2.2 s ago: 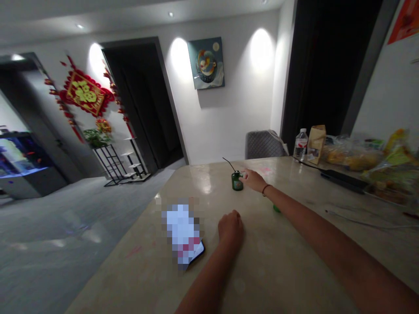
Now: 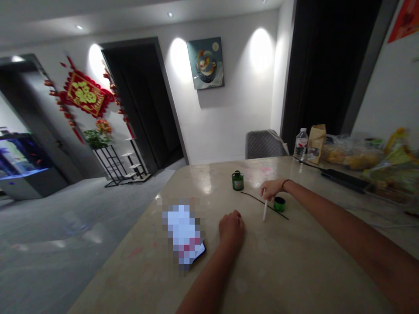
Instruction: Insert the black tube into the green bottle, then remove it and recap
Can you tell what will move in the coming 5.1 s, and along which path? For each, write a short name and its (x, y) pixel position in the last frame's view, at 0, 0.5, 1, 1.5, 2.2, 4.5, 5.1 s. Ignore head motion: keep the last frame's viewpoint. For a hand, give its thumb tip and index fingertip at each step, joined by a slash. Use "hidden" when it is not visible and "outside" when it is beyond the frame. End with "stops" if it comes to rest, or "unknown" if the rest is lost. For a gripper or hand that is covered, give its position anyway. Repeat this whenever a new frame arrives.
green glass bottle: (238, 181) (238, 181) (238, 181) (238, 183) (236, 208) (229, 192) (229, 204)
green bottle cap: (280, 204) (277, 202) (253, 183) (237, 170) (234, 194) (231, 177) (228, 186)
left hand: (239, 219)/(239, 219) (239, 219)/(240, 219) (239, 220)/(240, 219) (240, 221)/(241, 220) (243, 215)/(230, 200) (235, 210)/(219, 200) (239, 209)/(225, 200)
right hand: (265, 201)/(262, 198) (275, 204)/(276, 199) unknown

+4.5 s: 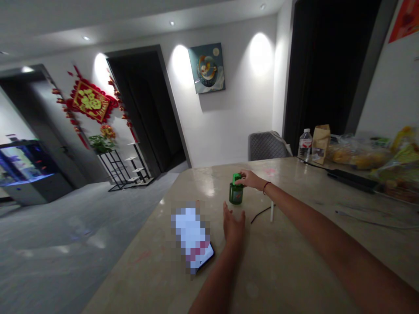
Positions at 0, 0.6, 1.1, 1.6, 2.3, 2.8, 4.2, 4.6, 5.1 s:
green glass bottle: (236, 194) (236, 205) (241, 187) stops
green bottle cap: (237, 179) (235, 188) (241, 175) stops
thin black tube: (263, 211) (263, 211) (263, 211) (263, 211) (278, 202) (273, 198) (290, 199) stops
short white stick: (272, 212) (272, 212) (272, 212) (272, 212) (268, 195) (261, 190) (265, 190) stops
left hand: (242, 212)/(225, 201) (246, 210)/(231, 202) (245, 217)/(230, 204) (239, 212)/(230, 204) (240, 212)/(232, 206) (241, 213)/(235, 207) (239, 218)/(240, 225) (235, 219)/(237, 225) (241, 214)/(240, 203)
right hand: (235, 184)/(236, 179) (235, 196)/(234, 188) (238, 180)/(239, 175) (274, 206)/(263, 204) (271, 198)/(272, 197) (264, 193)/(269, 194) (276, 202)/(277, 209) (269, 215)/(270, 220) (270, 216)/(270, 220)

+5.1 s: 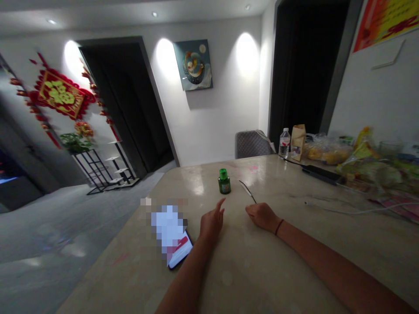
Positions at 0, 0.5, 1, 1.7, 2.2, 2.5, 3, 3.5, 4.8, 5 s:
green glass bottle: (225, 185) (225, 185) (225, 185) (225, 185) (225, 185) (223, 188) (218, 206) (221, 209) (227, 212) (228, 212)
green bottle cap: (223, 174) (223, 174) (223, 174) (223, 174) (223, 174) (223, 175) (216, 192) (221, 202) (230, 200) (232, 201)
left hand: (222, 211)/(222, 201) (224, 210)/(220, 207) (232, 215)/(223, 226) (222, 201)/(226, 224) (219, 211)/(213, 205) (220, 212)/(211, 205) (227, 210)/(211, 199) (231, 209)/(219, 205) (236, 214)/(222, 206) (237, 215)/(223, 206)
right hand: (250, 212)/(250, 216) (249, 209)/(249, 213) (249, 210)/(250, 214) (249, 195)/(256, 214) (229, 182)/(233, 179) (218, 177)/(222, 174) (210, 197)/(217, 191) (212, 194)/(224, 197) (231, 206)/(226, 201) (230, 208)/(227, 194)

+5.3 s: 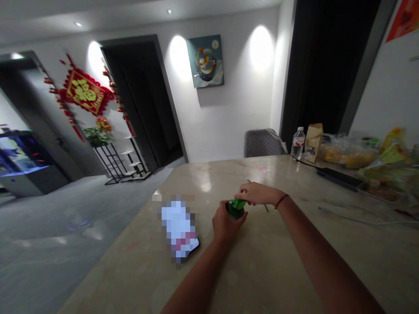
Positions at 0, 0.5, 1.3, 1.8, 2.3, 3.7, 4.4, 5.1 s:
green bottle cap: (239, 202) (237, 198) (238, 195) (273, 188) (279, 195) stops
thin black tube: (266, 207) (266, 207) (266, 207) (266, 207) (266, 207) (263, 199) (253, 188) (246, 201)
short white stick: (254, 187) (254, 187) (254, 187) (254, 187) (254, 187) (247, 177) hidden hidden
right hand: (235, 197)/(240, 200) (235, 203)/(235, 187) (242, 199)/(239, 191) (277, 193)/(272, 187) (272, 193)/(275, 185) (241, 180)/(241, 182) (261, 194)/(259, 194) (248, 184)/(245, 183)

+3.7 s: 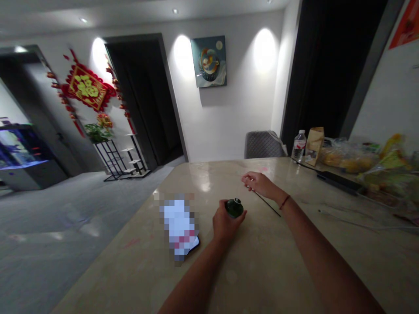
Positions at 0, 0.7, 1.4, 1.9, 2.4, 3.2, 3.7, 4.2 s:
thin black tube: (264, 200) (254, 189) (247, 201) (262, 225) (274, 207) (258, 164) (242, 183) (246, 184)
left hand: (244, 212)/(230, 204) (244, 212)/(230, 203) (244, 211)/(230, 202) (243, 211)/(229, 201) (244, 215)/(235, 201) (244, 220)/(235, 208) (243, 220)/(236, 208) (237, 218)/(240, 204)
right hand: (243, 180)/(242, 182) (261, 195)/(259, 195) (249, 184)/(246, 184) (257, 204)/(255, 201) (260, 203)/(260, 200) (265, 156)/(267, 156) (240, 179)/(242, 179) (242, 205)/(239, 194)

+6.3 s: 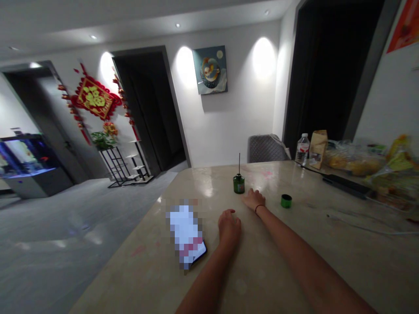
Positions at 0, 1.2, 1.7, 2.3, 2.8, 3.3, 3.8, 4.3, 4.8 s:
left hand: (236, 220)/(235, 212) (230, 220)/(231, 225) (231, 220)/(230, 226) (231, 218)/(231, 223) (231, 214)/(226, 198) (234, 219)/(235, 205) (236, 218)/(234, 214) (236, 220)/(236, 213) (236, 220)/(235, 204)
right hand: (243, 196)/(249, 193) (239, 194)/(242, 185) (238, 193)/(244, 186) (259, 204)/(258, 203) (262, 202)/(255, 198) (256, 201)/(249, 186) (243, 179)/(237, 174) (240, 174)/(241, 176) (240, 176)/(238, 172)

